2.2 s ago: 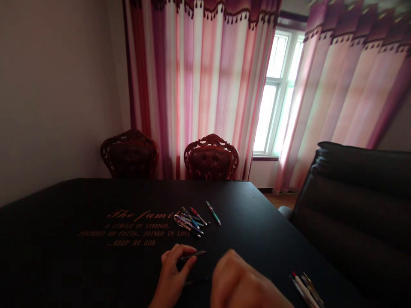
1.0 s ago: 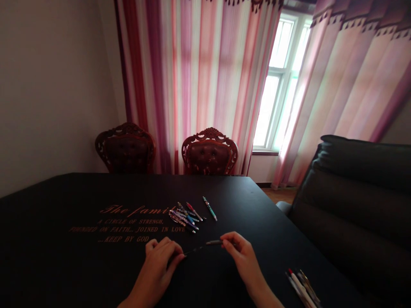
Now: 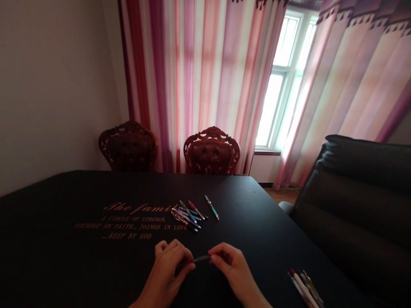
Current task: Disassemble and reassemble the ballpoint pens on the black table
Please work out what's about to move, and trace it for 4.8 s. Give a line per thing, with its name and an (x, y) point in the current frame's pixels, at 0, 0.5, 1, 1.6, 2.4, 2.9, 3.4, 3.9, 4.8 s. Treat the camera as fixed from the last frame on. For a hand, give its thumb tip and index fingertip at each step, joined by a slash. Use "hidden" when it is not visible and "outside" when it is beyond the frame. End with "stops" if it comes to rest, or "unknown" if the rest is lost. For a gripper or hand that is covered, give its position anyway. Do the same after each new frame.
dark grey ballpoint pen: (202, 258) (211, 239) (209, 240) (205, 245) (201, 253) (200, 253) (200, 251) (201, 254) (201, 246)
patterned pen cap: hidden (181, 253) (182, 244) (183, 247) (189, 254) (189, 253) (189, 253) (192, 255) (189, 244)
left hand: (193, 265)/(192, 265) (177, 257)/(180, 252) (179, 246)/(180, 245) (182, 251)/(182, 250) (189, 257)/(189, 256) (188, 257)/(189, 256) (188, 255)/(188, 254) (187, 259)/(189, 255) (178, 239)/(181, 239)
right hand: (211, 255)/(209, 256) (226, 238)/(224, 238) (226, 239)/(223, 239) (222, 244)/(219, 244) (216, 246)/(216, 265) (214, 252)/(215, 260) (215, 252)/(215, 259) (215, 249)/(216, 265) (219, 244)/(217, 255)

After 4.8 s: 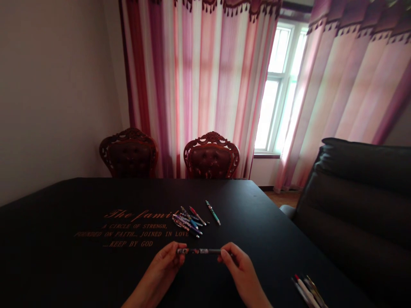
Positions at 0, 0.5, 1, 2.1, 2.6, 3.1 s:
dark grey ballpoint pen: (203, 252) (198, 253) (199, 256) hidden outside outside
left hand: (180, 246)/(183, 245) (176, 241)/(178, 242) (176, 240)/(181, 242) (187, 249)/(193, 260) (189, 254)/(195, 266) (187, 253)/(194, 268)
right hand: (221, 250)/(219, 261) (216, 258)/(215, 268) (216, 261)/(213, 257) unknown

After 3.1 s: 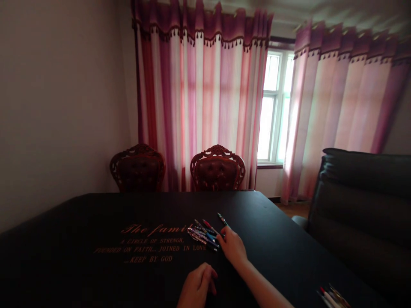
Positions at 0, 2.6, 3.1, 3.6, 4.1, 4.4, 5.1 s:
red and white ballpoint pen: (212, 228) hidden (224, 266) (225, 268) (225, 269) (227, 271) (229, 280)

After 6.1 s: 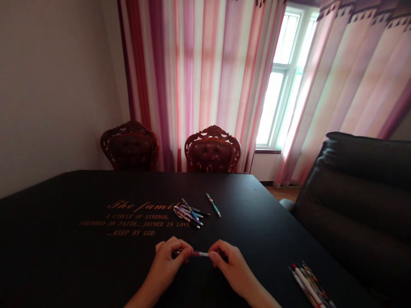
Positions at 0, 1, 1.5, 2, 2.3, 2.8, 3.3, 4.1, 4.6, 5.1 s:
red and white ballpoint pen: (202, 254) (226, 246) (221, 249) (230, 241) (213, 253) (208, 258) (204, 265) (214, 262) (214, 255) (215, 249)
red pen tip section with refill: hidden (210, 254) (203, 262) (199, 258) (205, 268) stops
clear pen cap: hidden (182, 247) (187, 250) (191, 254) stops
left hand: (193, 247)/(194, 256) (185, 249)/(185, 247) (186, 253)/(187, 252) (188, 264)/(190, 258) (195, 267)/(197, 256) (201, 262)/(200, 263) (201, 268)/(202, 271) (197, 281)/(198, 263) (194, 276)/(203, 272) (196, 272)/(206, 273)
right hand: (211, 256)/(211, 259) (227, 247)/(226, 248) (222, 250)/(218, 249) (228, 241)/(225, 243) (215, 256)/(212, 252) (212, 254)/(212, 255) (211, 259)/(211, 263) (226, 261)/(223, 255) (226, 260)/(223, 258) (226, 252)/(224, 252)

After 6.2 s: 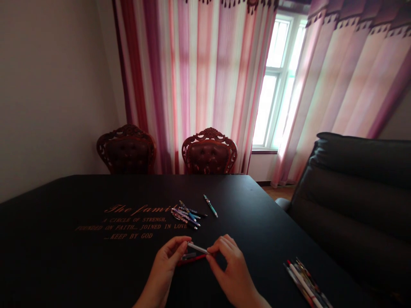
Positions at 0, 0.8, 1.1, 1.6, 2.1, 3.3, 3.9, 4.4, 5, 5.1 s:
red and white ballpoint pen: (198, 249) (190, 261) (190, 262) (222, 244) (224, 247) (209, 249) (213, 242) (205, 249) stops
red pen tip section with refill: (194, 258) hidden hidden (198, 255) (198, 253) (197, 251) (197, 245) (192, 248) (190, 246) (190, 246)
left hand: (189, 243)/(191, 240) (203, 259)/(197, 257) (202, 258)/(195, 261) (186, 264)/(190, 260) (185, 257)/(189, 259) (194, 252)/(193, 257) (189, 246)/(188, 253) (192, 250)/(191, 252) stops
right hand: (211, 254)/(209, 258) (205, 261)/(200, 261) (201, 268)/(199, 268) (231, 244)/(227, 243) (234, 246)/(229, 245) (219, 249)/(217, 247) (224, 241)/(221, 240) (215, 250)/(213, 247) stops

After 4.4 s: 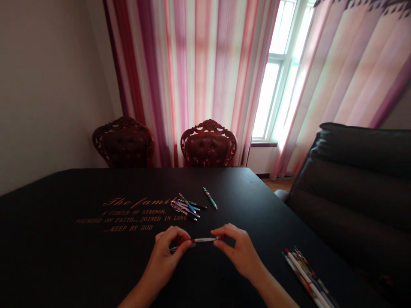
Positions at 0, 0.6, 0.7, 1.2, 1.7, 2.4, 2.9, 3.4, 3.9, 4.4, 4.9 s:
red and white ballpoint pen: (204, 240) (204, 239) (204, 239) (203, 240) (205, 238) (213, 228) (207, 236) (206, 240) (204, 238) (203, 237) (203, 241)
red pen tip section with refill: (190, 241) (187, 239) (187, 239) (188, 240) (187, 240) (199, 228) (193, 239) stops
clear pen cap: hidden hidden hidden hidden hidden (184, 233) (180, 241) (184, 244) (183, 240) (182, 240) (182, 243)
left hand: (191, 241)/(191, 243) (191, 241)/(189, 243) (191, 241)/(189, 243) (192, 241)/(190, 244) (191, 241)/(189, 234) (180, 236)/(179, 237) (186, 242)/(185, 242) (190, 245)/(190, 246) (188, 242)/(188, 242) (187, 241)/(187, 240) (190, 245)/(190, 244)
right hand: (214, 241)/(212, 237) (215, 241)/(213, 238) (214, 241)/(212, 237) (212, 243)/(212, 240) (214, 239)/(213, 236) (223, 231)/(223, 228) (220, 236)/(218, 233) (218, 229)/(222, 247) (218, 231)/(221, 247) stops

